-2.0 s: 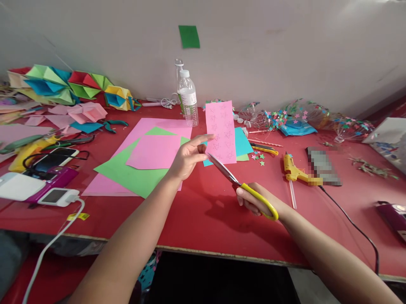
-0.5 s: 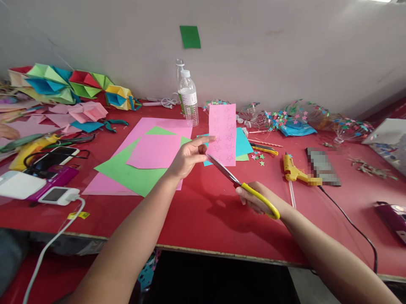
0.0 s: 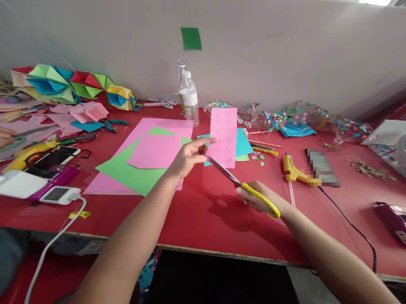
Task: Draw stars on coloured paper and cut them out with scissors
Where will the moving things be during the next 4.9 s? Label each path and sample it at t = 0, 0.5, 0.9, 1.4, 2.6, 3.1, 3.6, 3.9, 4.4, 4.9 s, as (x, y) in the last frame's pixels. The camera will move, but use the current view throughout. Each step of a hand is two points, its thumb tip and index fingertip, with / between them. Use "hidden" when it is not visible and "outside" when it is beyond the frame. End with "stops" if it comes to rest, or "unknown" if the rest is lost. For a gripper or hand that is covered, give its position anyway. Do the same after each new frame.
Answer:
pink paper strip with drawn stars: (223, 138) (223, 137) (218, 130) (202, 129) (206, 133) (206, 134) (201, 128) (196, 137) (176, 141) (179, 144)
left hand: (207, 159)/(217, 141) (208, 158)/(216, 140) (211, 151)/(213, 135) (208, 146)/(200, 140) (209, 149)/(202, 141) (208, 148)/(190, 129) (207, 145)/(201, 148) (208, 150)/(204, 158) (204, 141)/(205, 147) (207, 144)/(209, 151)
right hand: (231, 190)/(246, 203) (231, 191)/(246, 203) (234, 184)/(244, 201) (233, 184)/(241, 202) (231, 184)/(244, 202) (230, 185)/(245, 201) (235, 187)/(248, 198) (240, 186)/(248, 200) (237, 183)/(245, 198) (234, 185)/(245, 199)

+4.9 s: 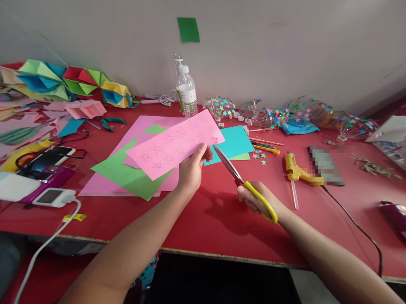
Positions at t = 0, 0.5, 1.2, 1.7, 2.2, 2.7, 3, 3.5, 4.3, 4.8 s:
pink paper strip with drawn stars: (176, 144) (181, 149) (205, 153) (221, 169) (215, 170) (206, 167) (203, 166) stops
yellow-handled scissors: (244, 182) (245, 183) (258, 171) (252, 176) (246, 180) stops
left hand: (206, 143)/(209, 150) (209, 147)/(214, 155) (195, 132)/(204, 137) (215, 150)/(210, 144) (210, 145)/(209, 142) (214, 148)/(211, 142) (213, 151)/(210, 145) stops
right hand: (234, 186)/(246, 200) (235, 184)/(246, 199) (252, 175)/(254, 191) (242, 182)/(256, 190) (235, 186)/(253, 193) (237, 183)/(258, 189) (238, 181)/(259, 185) stops

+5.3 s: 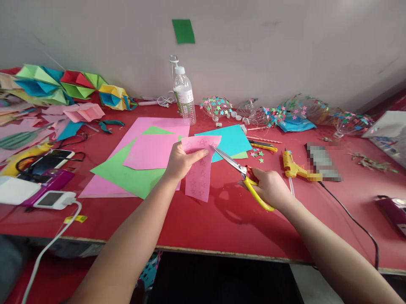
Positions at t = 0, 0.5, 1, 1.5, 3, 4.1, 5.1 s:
pink paper strip with drawn stars: (199, 168) (199, 168) (199, 168) (208, 146) (176, 143) (178, 142) (168, 142)
yellow-handled scissors: (246, 176) (246, 175) (245, 176) (254, 167) (244, 179) stops
left hand: (208, 151)/(206, 149) (208, 151)/(207, 147) (208, 149)/(206, 145) (226, 167)/(226, 157) (211, 149)/(208, 157) (210, 151)/(207, 159) (201, 143)/(201, 147)
right hand: (238, 178)/(258, 183) (239, 177)/(260, 182) (235, 179)/(257, 184) (247, 163)/(249, 184) (234, 183)/(248, 196) stops

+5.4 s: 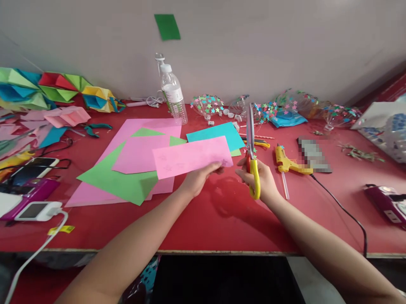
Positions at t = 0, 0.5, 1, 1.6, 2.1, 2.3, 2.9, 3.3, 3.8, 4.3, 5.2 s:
pink paper strip with drawn stars: (193, 157) (197, 166) (195, 163) (196, 160) (212, 153) (216, 152) (180, 149) (163, 147) (162, 142) (171, 140) (171, 137)
yellow-handled scissors: (252, 157) (242, 164) (241, 163) (254, 151) (256, 152) (257, 153) (245, 164) (239, 174) stops
left hand: (220, 162)/(221, 164) (230, 171)/(232, 174) (226, 167)/(227, 172) (223, 168)/(224, 172) (231, 173)/(230, 178) (232, 173)/(231, 175) (214, 156)/(214, 164) (203, 148)/(205, 154) (200, 147)/(203, 152) (208, 150)/(207, 158) (207, 150)/(206, 158)
right hand: (236, 170)/(240, 169) (232, 170)/(242, 175) (234, 172)/(240, 176) (246, 161)/(254, 166) (244, 160)/(254, 168) (244, 164)/(254, 171) (233, 170)/(246, 179) (228, 181)/(249, 185) (228, 179)/(247, 186) (227, 181)/(243, 190) (227, 181)/(243, 191)

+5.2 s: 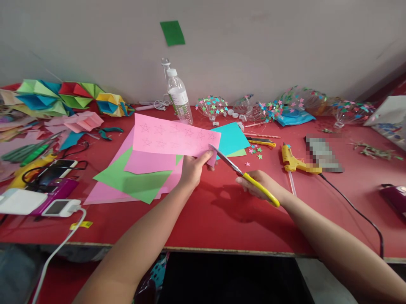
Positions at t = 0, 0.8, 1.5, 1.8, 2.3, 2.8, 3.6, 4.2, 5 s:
pink paper strip with drawn stars: (177, 139) (178, 138) (177, 141) (176, 139) (176, 137) (176, 153) (175, 159) (175, 157) (187, 142)
left hand: (212, 151)/(211, 158) (212, 151)/(211, 159) (208, 149)/(207, 157) (208, 150)/(206, 158) (207, 150)/(206, 156) (212, 149)/(214, 159) (214, 149)/(218, 162) (211, 149)/(216, 161) (210, 147)/(205, 150)
right hand: (232, 181)/(249, 190) (232, 181)/(249, 189) (235, 178)/(245, 194) (234, 181)/(247, 192) (232, 180)/(248, 190) (234, 177)/(239, 196) (228, 176)/(240, 196) (227, 177)/(242, 194) (231, 175)/(243, 192)

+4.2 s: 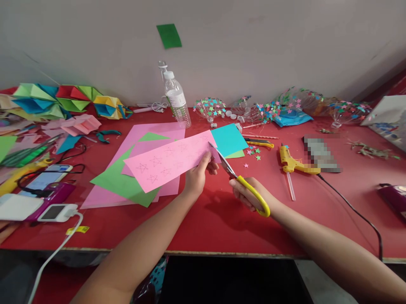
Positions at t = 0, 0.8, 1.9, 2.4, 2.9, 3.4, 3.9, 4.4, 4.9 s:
pink paper strip with drawn stars: (173, 160) (185, 144) (181, 141) (184, 146) (193, 144) (188, 138) (180, 130) (183, 127) (183, 127)
left hand: (209, 151)/(214, 163) (207, 149)/(203, 152) (208, 148)/(203, 152) (209, 150)/(202, 149) (212, 149)/(211, 154) (208, 148)/(203, 152) (204, 145)/(202, 146) (202, 145)/(198, 151) (203, 145)/(198, 152)
right hand: (225, 179)/(240, 196) (228, 177)/(241, 194) (230, 174)/(242, 192) (229, 175)/(241, 192) (231, 173)/(242, 192) (229, 175)/(242, 192) stops

